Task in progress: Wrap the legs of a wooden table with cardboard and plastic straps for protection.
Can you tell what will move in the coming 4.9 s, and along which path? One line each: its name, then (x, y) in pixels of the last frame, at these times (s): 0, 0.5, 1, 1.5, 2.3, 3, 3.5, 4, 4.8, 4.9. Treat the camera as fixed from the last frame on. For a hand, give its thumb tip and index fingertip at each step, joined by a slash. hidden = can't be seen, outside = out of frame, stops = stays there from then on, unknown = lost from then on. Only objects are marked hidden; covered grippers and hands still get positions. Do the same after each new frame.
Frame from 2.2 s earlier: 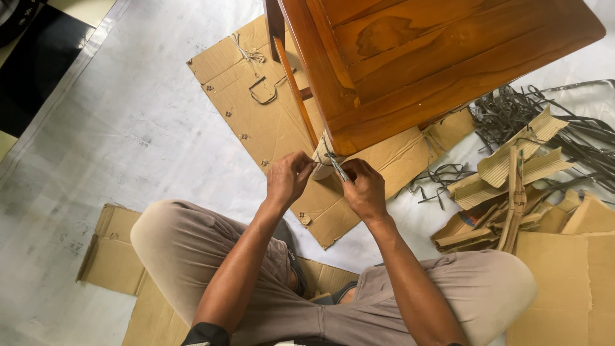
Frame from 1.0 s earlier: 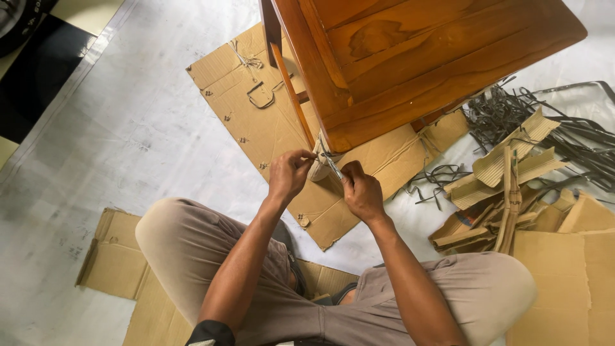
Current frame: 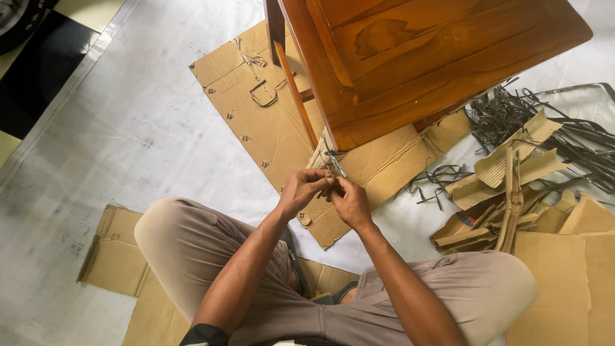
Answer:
short black plastic strap: (329, 175) (328, 176) (322, 176) (321, 171) (324, 169) (323, 167) (324, 169) (325, 167) (325, 162) (323, 161)
left hand: (334, 183)/(334, 179) (328, 187)/(332, 180) (322, 189)/(322, 177) (314, 162)/(321, 173) (326, 167)/(327, 171) (323, 169)/(324, 171) (325, 183)/(327, 170) (321, 172)/(322, 168) (317, 163)/(316, 161) (315, 163)/(315, 161)
right hand: (327, 190)/(325, 189) (329, 175)/(336, 176) (327, 177)/(326, 174) (327, 177)/(325, 172) (328, 172)/(332, 171) (328, 175)/(326, 170) (327, 178)/(322, 175) (327, 175)/(332, 173) (337, 176)/(344, 179) (340, 176)/(345, 178)

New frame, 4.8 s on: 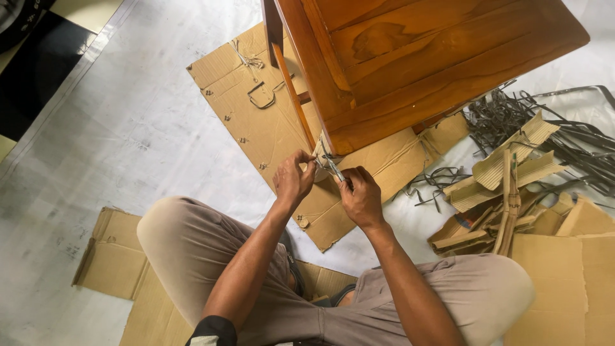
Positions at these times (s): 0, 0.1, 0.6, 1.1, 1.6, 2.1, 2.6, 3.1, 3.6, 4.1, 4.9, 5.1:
short black plastic strap: hidden hidden hidden (417, 193) (417, 193) (420, 193) (402, 189) (376, 199) (368, 188) (343, 163) (320, 159) (310, 158)
left hand: (314, 164)/(313, 162) (312, 165)/(312, 162) (329, 202)/(324, 201) (367, 216)/(362, 211) (379, 218)/(378, 213) (374, 217)/(375, 212) (374, 204)/(382, 190) (366, 196)/(362, 195) (340, 223)/(341, 220) (302, 181)/(302, 171) (304, 152)/(305, 152) (298, 160)/(299, 164)
right hand: (334, 177)/(341, 180) (337, 177)/(342, 179) (358, 188)/(360, 189) (395, 220)/(399, 216) (423, 213)/(438, 204) (421, 209)/(429, 202) (396, 207)/(396, 197) (357, 225)/(354, 216) (370, 197)/(366, 197) (353, 164)/(348, 161) (343, 156)/(341, 160) (340, 161)/(340, 165)

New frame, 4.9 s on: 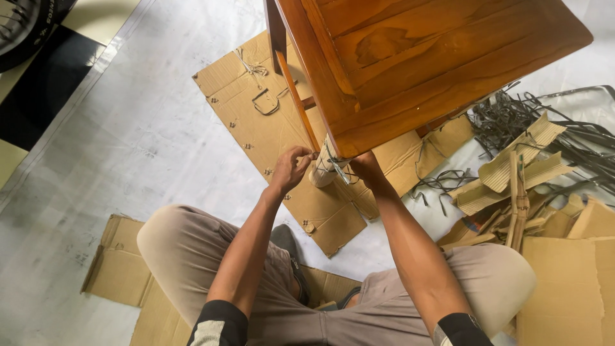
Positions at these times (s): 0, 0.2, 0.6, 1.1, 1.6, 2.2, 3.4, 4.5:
short black plastic strap: (327, 163) (317, 162) (320, 182) (323, 189) (327, 187) (327, 193) (319, 191) (322, 185)
left hand: (312, 156)/(313, 156) (306, 164)/(307, 168) (315, 178)/(314, 177) (324, 188)/(323, 189) (327, 190)/(326, 189) (331, 195)/(329, 197) (323, 202)/(323, 197) (316, 177)/(319, 181)
right hand: (350, 160)/(348, 164) (347, 165)/(347, 169) (348, 179)/(344, 182) (333, 193)/(331, 193) (334, 196)/(332, 198) (335, 200)/(330, 199) (325, 189)/(328, 188) (327, 191)/(326, 187)

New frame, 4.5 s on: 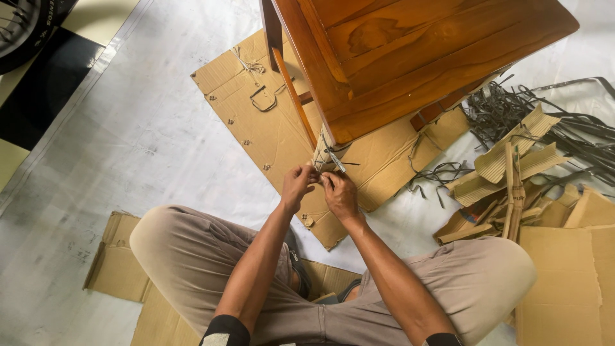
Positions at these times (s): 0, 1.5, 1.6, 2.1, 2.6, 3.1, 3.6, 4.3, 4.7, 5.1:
left hand: (312, 166)/(315, 170) (316, 182)/(314, 180) (316, 181)/(315, 180) (310, 173)/(305, 179) (315, 168)/(311, 171) (310, 171)/(306, 174) (315, 185)/(312, 185) (318, 170)/(317, 174) stops
right hand: (323, 179)/(322, 176) (323, 182)/(318, 177) (323, 181)/(321, 173) (323, 176)/(332, 179) (332, 180)/(336, 182) (329, 180)/(333, 179) (321, 178)/(315, 172) (319, 177)/(320, 174) (321, 176)/(325, 174) (321, 176)/(319, 173)

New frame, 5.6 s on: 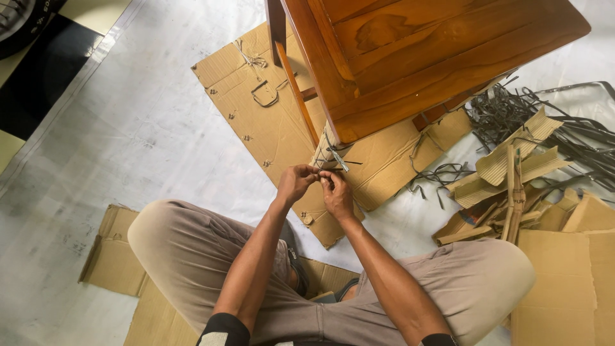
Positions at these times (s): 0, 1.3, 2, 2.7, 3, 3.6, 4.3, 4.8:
left hand: (317, 179)/(318, 173) (315, 173)/(315, 170) (317, 175)/(318, 174) (324, 190)/(324, 191) (340, 197)/(336, 196) (363, 210)/(362, 208) (361, 212)/(363, 211) (363, 218)/(369, 206)
right hand: (322, 181)/(320, 176) (330, 178)/(330, 182) (333, 173)/(332, 179) (351, 165)/(347, 167) (376, 176)/(374, 176) (405, 197)/(414, 187) (401, 203)/(406, 195) (427, 182)/(431, 174)

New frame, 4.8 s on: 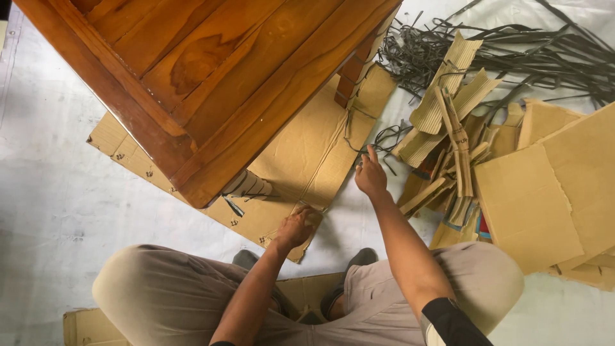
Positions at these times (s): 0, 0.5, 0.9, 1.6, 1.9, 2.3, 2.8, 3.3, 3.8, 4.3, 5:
thin dark plastic strap: (348, 135) (347, 149) (295, 194) (280, 209) (287, 176) (264, 197) (264, 201) (252, 194) (261, 204) (267, 210) (268, 211)
left hand: (311, 230)/(314, 215) (314, 227)/(313, 216) (299, 221)/(300, 214) (250, 235)/(249, 236) (226, 213)/(220, 204) (227, 208)/(228, 184) (238, 207)/(237, 189) (230, 212)/(232, 211) (247, 223)/(248, 223) (257, 221)/(258, 221) (257, 222)/(258, 221)
right hand: (360, 167)/(363, 157) (351, 175)/(347, 167) (305, 226)/(306, 224) (279, 215)/(287, 211) (287, 181)/(288, 180) (250, 192)/(248, 190) (241, 194)/(244, 189) (266, 194)/(268, 188) (269, 220)/(272, 217) (259, 237)/(257, 233) (258, 238)/(255, 230)

